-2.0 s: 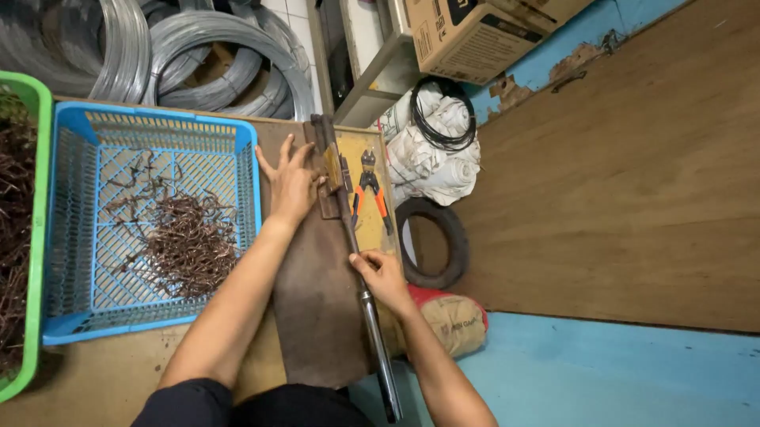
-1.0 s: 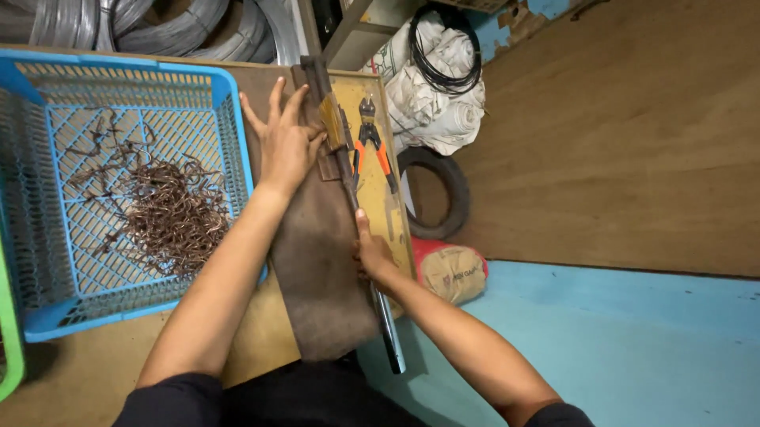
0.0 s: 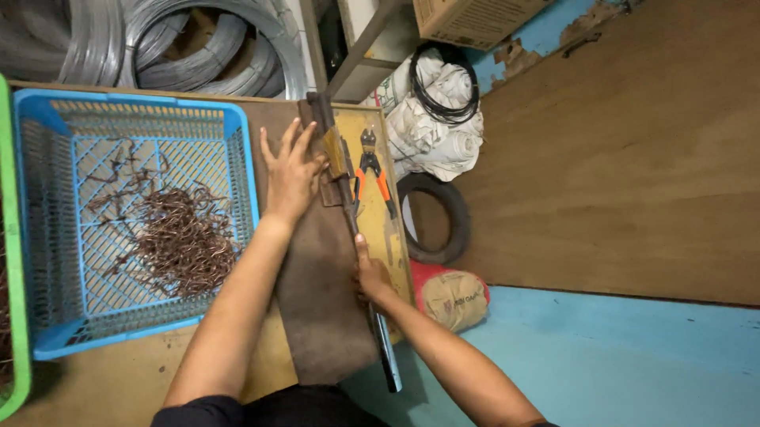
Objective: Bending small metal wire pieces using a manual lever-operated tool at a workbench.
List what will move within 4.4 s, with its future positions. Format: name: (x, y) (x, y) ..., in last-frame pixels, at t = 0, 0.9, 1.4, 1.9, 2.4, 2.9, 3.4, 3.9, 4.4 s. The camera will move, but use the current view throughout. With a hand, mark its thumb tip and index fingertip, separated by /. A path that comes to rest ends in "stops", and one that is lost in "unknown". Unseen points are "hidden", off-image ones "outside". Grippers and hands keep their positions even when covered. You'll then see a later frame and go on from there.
long metal lever handle of bending tool: (360, 247) (367, 255) (363, 255) (361, 257) (411, 264) (388, 271) (340, 280) (265, 398) (265, 398)
small copper-colored wire piece: (325, 165) (328, 166) (326, 168) (327, 168) (327, 177) (331, 208) (237, 297) (192, 294) hidden
left hand: (329, 166)/(326, 164) (327, 165)/(325, 161) (326, 165)/(324, 162) (324, 168)/(322, 162) (320, 179)/(321, 175) (319, 215)/(317, 209) (236, 310)/(239, 298) (184, 300)/(186, 295) (55, 319)/(59, 305)
right hand: (357, 237)/(350, 275) (360, 240)/(349, 277) (359, 240)/(353, 274) (350, 244)/(358, 251) (378, 226)/(384, 238) (367, 238)/(374, 244) (351, 257)/(361, 241) (202, 294)/(194, 275) (156, 236)/(159, 220)

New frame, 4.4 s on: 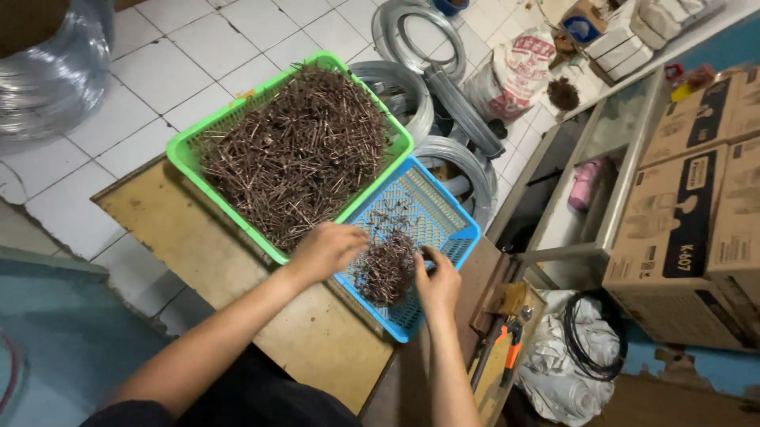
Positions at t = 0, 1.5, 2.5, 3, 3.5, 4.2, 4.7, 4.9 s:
long metal lever handle of bending tool: (477, 362) (477, 362) (521, 406) (610, 412) (621, 418) (573, 404) (561, 401) (551, 399)
small copper-colored wire piece: hidden (376, 250) (479, 342) (485, 299) (491, 302) (499, 301) stops
left hand: (364, 250)/(368, 246) (348, 247)/(355, 234) (464, 335)/(468, 336) (483, 295)/(484, 293) (481, 296)/(481, 296) (501, 298)/(497, 302) stops
right hand: (417, 255)/(422, 250) (403, 259)/(396, 259) (484, 393)/(480, 399) (527, 391)/(520, 396) (528, 397)/(525, 405) (496, 400)/(493, 407) (498, 392)/(478, 392) (501, 381)/(460, 381)

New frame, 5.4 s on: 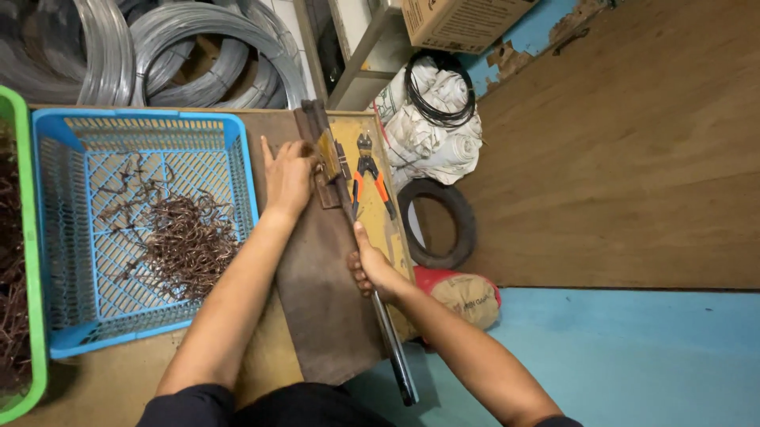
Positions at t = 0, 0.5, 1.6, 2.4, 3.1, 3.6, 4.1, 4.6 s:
long metal lever handle of bending tool: (366, 257) (359, 248) (357, 245) (359, 251) (389, 241) (376, 257) (354, 273) (324, 283)
small copper-colored wire piece: (319, 167) (321, 167) (320, 167) (320, 168) (325, 184) (323, 199) (243, 300) (205, 239)
left hand: (319, 161)/(319, 166) (321, 168)/(318, 164) (323, 170)/(321, 165) (321, 169)/(318, 163) (317, 185)/(317, 180) (317, 207)/(313, 202) (241, 309)/(243, 302) (197, 246)/(199, 238)
right hand: (358, 221)/(354, 266) (353, 226)/(347, 268) (355, 228)/(352, 271) (351, 235)/(352, 256) (364, 217)/(375, 225) (359, 239)/(372, 244) (345, 252)/(360, 241) (213, 242)/(207, 232)

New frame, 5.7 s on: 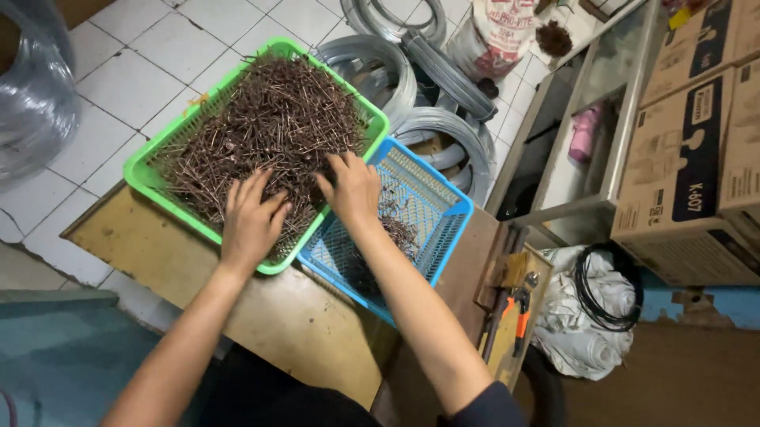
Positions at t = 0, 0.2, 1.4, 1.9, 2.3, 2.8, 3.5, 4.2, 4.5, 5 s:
long metal lever handle of bending tool: (488, 348) (488, 348) (488, 348) (491, 368) (495, 370) (559, 369) (545, 376) (523, 375) (508, 371) (504, 374)
small copper-colored wire piece: hidden hidden (422, 248) (482, 266) (493, 275) (491, 273) (496, 275) (502, 279) stops
left hand: (292, 206)/(288, 198) (288, 205)/(282, 196) (412, 248)/(415, 244) (478, 267)/(479, 264) (482, 271)/(481, 267) (484, 269)/(480, 269) (496, 275)/(491, 273) (502, 280)/(497, 276) stops
right hand: (318, 179)/(328, 162) (318, 170)/(326, 170) (443, 254)/(441, 261) (496, 345)/(503, 349) (487, 350)/(484, 356) (545, 352)/(536, 354) (533, 359)/(524, 360) (515, 359)/(508, 360) (504, 352)/(494, 357) (510, 347)/(467, 356)

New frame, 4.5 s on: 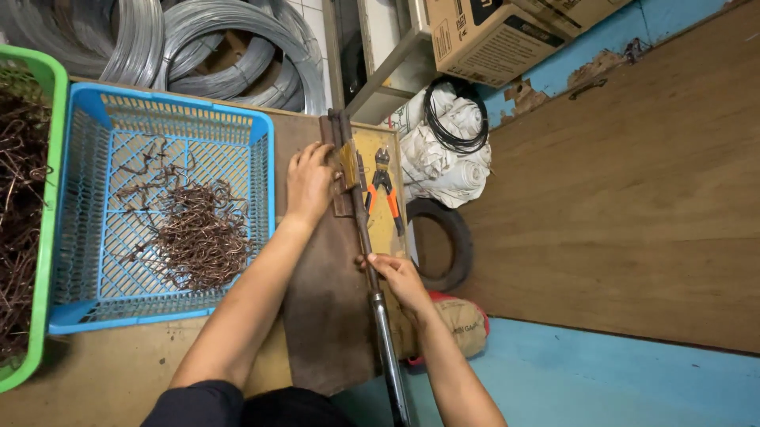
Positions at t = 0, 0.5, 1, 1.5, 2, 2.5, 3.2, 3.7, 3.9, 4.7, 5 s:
long metal lever handle of bending tool: (372, 275) (374, 276) (372, 272) (373, 263) (368, 259) (367, 257) (366, 259) (384, 268) (405, 251) (377, 273) (368, 272)
small copper-colored wire piece: (338, 174) (340, 175) (339, 174) (343, 174) (343, 175) (342, 175) (340, 177) (342, 177) (342, 187) (329, 230) (305, 245)
left hand: (336, 174)/(334, 174) (339, 174)/(335, 173) (340, 174)/(336, 173) (343, 175)/(340, 172) (345, 176)/(341, 174) (343, 176)/(341, 173) (346, 173)/(343, 170) (340, 175)/(341, 177) (344, 190)/(343, 184) (324, 234)/(323, 231) (302, 249)/(299, 247)
right hand: (367, 253)/(362, 262) (374, 242)/(343, 274) (369, 225)/(354, 273) (367, 226)/(359, 272) (361, 229)/(358, 264) (359, 230)/(356, 266) (361, 231)/(356, 264) (369, 231)/(372, 243) (383, 213)/(384, 224) (364, 247)/(372, 253) (358, 249)/(376, 241)

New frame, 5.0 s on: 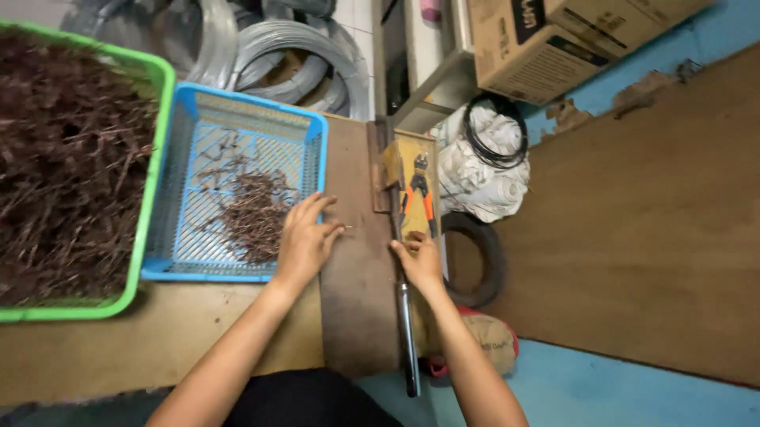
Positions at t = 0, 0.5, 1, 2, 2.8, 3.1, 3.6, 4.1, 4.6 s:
long metal lever handle of bending tool: (400, 263) (393, 267) (393, 267) (393, 267) (393, 267) (393, 267) (418, 259) (441, 244) (414, 260)
small copper-colored wire piece: (347, 228) (278, 243) hidden hidden hidden hidden hidden hidden hidden
small copper-colored wire piece: hidden hidden hidden hidden (311, 226) (351, 207) (361, 176) (376, 178) (382, 174)
left hand: (344, 230)/(342, 229) (267, 253)/(267, 249) (241, 215)/(239, 202) (78, 237)/(36, 207) (288, 230)/(292, 223) (333, 212)/(335, 207) (359, 177)/(358, 173) (373, 178)/(370, 175) (384, 170)/(382, 171)
right hand: (393, 240)/(410, 235) (289, 240)/(289, 226) (261, 188)/(262, 178) (123, 192)/(147, 197) (331, 219)/(336, 236) (410, 213)/(408, 223) (410, 234)/(408, 239) (430, 221)/(424, 227) (410, 237)/(406, 240)

